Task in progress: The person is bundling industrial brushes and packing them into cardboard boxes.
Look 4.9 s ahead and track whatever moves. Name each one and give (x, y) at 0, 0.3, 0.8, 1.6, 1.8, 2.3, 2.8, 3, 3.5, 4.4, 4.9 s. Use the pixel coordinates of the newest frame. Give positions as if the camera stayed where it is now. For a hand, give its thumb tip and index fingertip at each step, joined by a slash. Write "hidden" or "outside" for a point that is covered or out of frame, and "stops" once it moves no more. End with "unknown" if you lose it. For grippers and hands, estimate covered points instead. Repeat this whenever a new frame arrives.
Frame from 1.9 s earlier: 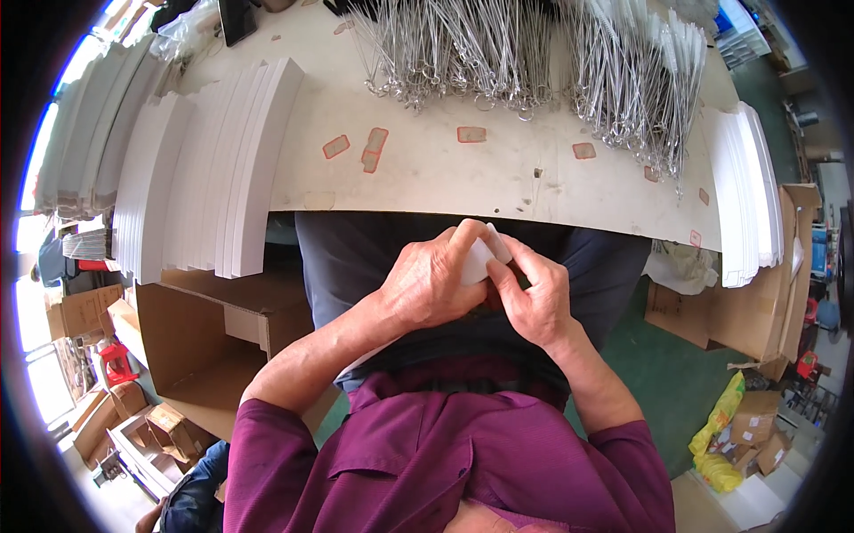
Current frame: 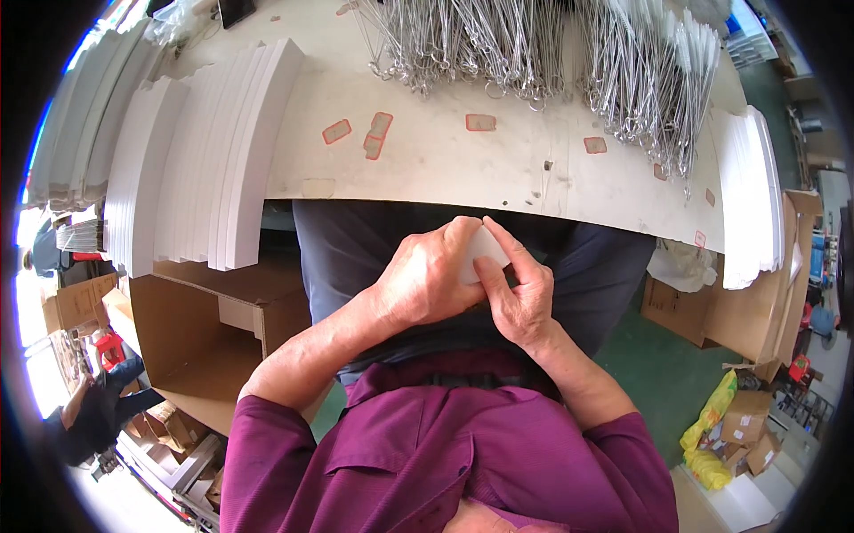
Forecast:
long white cardboard box: (474, 256) (478, 250) (467, 243) (370, 207) (430, 206) (422, 151) (400, 139) stops
left hand: (479, 278)/(475, 225) (478, 271)/(473, 221) (475, 264)/(466, 220) (360, 220)/(366, 188) (449, 191)/(455, 170) (374, 69)/(359, 74) (358, 53)/(357, 57) (368, 52)/(366, 53) (396, 66)/(390, 70) (412, 46)/(404, 41) (343, 7)/(349, 10)
right hand: (477, 260)/(486, 221) (475, 258)/(487, 216) (473, 253)/(482, 212) (548, 185)/(552, 158) (530, 202)/(550, 153) (523, 187)/(532, 150) (417, 109)/(407, 70) (392, 72)/(384, 35) (410, 42)/(406, 23) (427, 54)/(426, 24) (422, 59)/(419, 36)

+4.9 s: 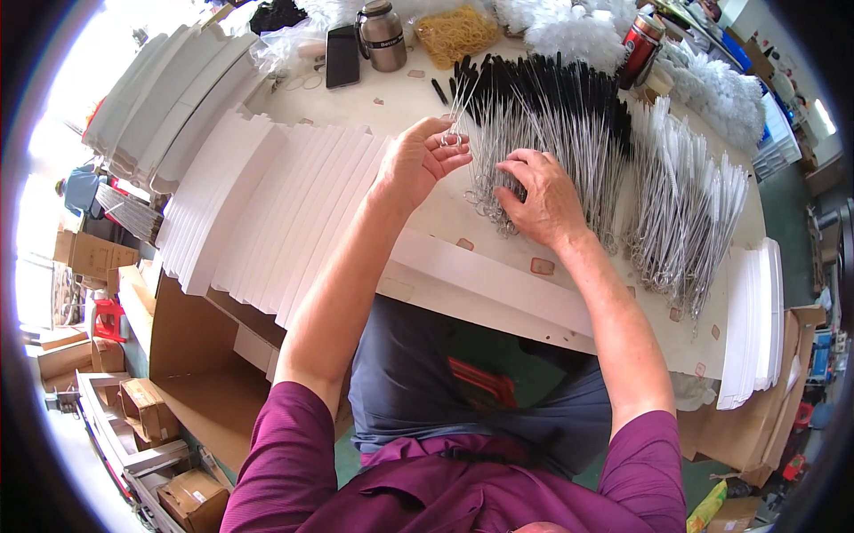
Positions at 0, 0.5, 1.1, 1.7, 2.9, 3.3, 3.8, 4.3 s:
bunch of black-bristled wire brushes: (462, 104) (458, 104) (597, 207) (656, 312) (631, 331) (640, 327) (667, 338) (690, 334)
left hand: (448, 122)/(451, 125) (443, 140)/(458, 142) (503, 280)/(526, 277) (530, 315)/(539, 318) (527, 332)/(527, 348) (522, 330)/(519, 333) (571, 393)/(564, 400) (612, 315)/(603, 314)
right hand: (502, 190)/(503, 167) (477, 188)/(481, 154) (583, 189)/(538, 184) (669, 280)/(626, 276) (641, 307)/(613, 314) (662, 308)/(629, 317) (699, 321)/(673, 298) (709, 320)/(691, 306)

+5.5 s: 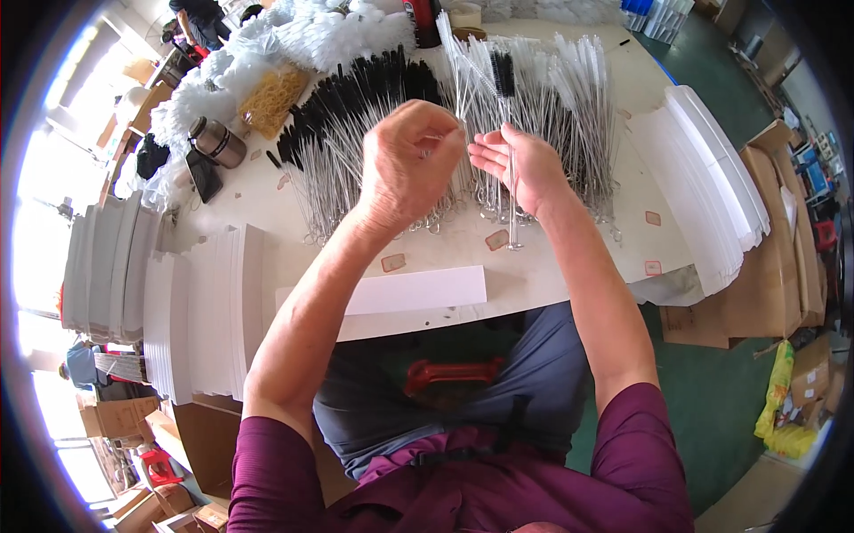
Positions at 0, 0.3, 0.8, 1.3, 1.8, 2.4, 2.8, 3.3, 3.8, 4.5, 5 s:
long white cardboard box: (387, 293) (387, 293) (387, 293) (387, 293) (387, 293) (387, 293) (386, 306) (246, 247) (263, 257) (292, 305) (350, 336)
bunch of black-bristled wire brushes: (511, 153) (505, 150) (505, 156) (424, 201) (441, 291) (480, 310) (512, 315) (467, 345) (438, 368) (439, 332) (445, 339)
bunch of white-bristled wire brushes: (459, 87) (447, 80) (380, 116) (368, 264) (431, 305) (480, 312) (512, 318) (468, 348) (439, 370) (440, 334) (447, 342)
left hand: (453, 135)/(454, 133) (435, 112)/(439, 110) (266, 95)/(294, 88) (193, 159)/(235, 148) (320, 224)/(329, 229) (399, 324)/(390, 290) (377, 339)/(358, 291) (259, 259)/(277, 240) (257, 254)/(288, 226) (314, 305)/(351, 287) (423, 411)/(419, 393)
right hand: (504, 122)/(485, 139) (501, 120)/(482, 136) (502, 121)/(482, 137) (432, 181)/(412, 227) (451, 297)/(436, 323) (481, 317)/(473, 341) (512, 326)/(504, 349) (476, 362)/(478, 383) (450, 380)/(460, 406) (417, 340)/(420, 323) (436, 355)/(447, 343)

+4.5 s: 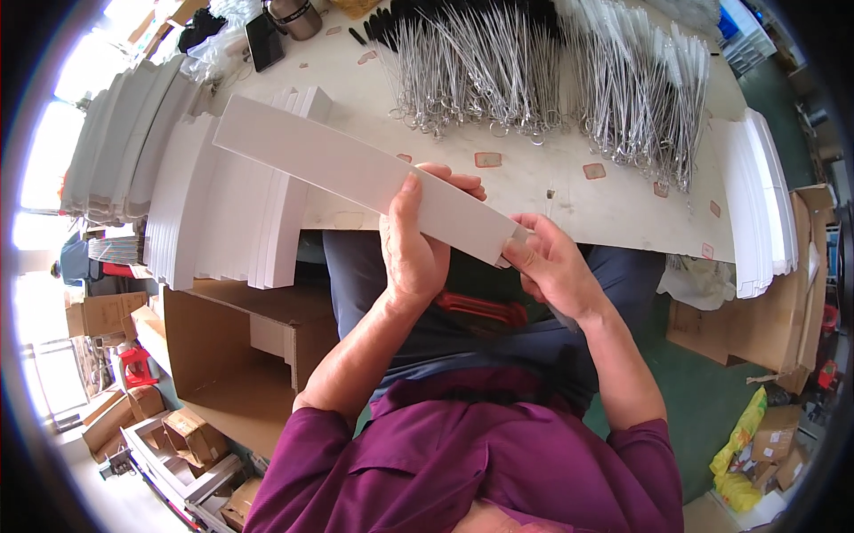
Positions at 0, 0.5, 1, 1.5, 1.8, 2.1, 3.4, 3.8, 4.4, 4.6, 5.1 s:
long white cardboard box: (367, 176) (415, 231) (422, 290) (426, 296) (422, 295) (423, 292) (480, 286) stops
bunch of black-bristled wire brushes: (523, 245) (527, 255) (531, 264) (535, 273) (520, 266) (519, 262) hidden hidden hidden hidden hidden
bunch of white-bristled wire brushes: (523, 248) (528, 258) (532, 268) (537, 277) (521, 269) (521, 265) hidden hidden hidden hidden hidden
left hand: (406, 177)/(448, 170) (487, 329)/(483, 308) (476, 304)/(484, 254) (479, 302)/(481, 254) (472, 297)/(470, 250) (472, 290)/(469, 245) (488, 309)/(496, 250) (489, 310)/(495, 255) (488, 302)/(482, 255) (488, 303)/(482, 258) (486, 309)/(480, 262)
right hand: (504, 246)/(499, 233) (517, 268)/(522, 261) (513, 278)/(527, 252) (554, 228)/(565, 248) (533, 236)/(528, 243) (537, 234)/(529, 229) (515, 275)/(516, 245) (516, 277)/(510, 262) (505, 266)/(505, 271) stops

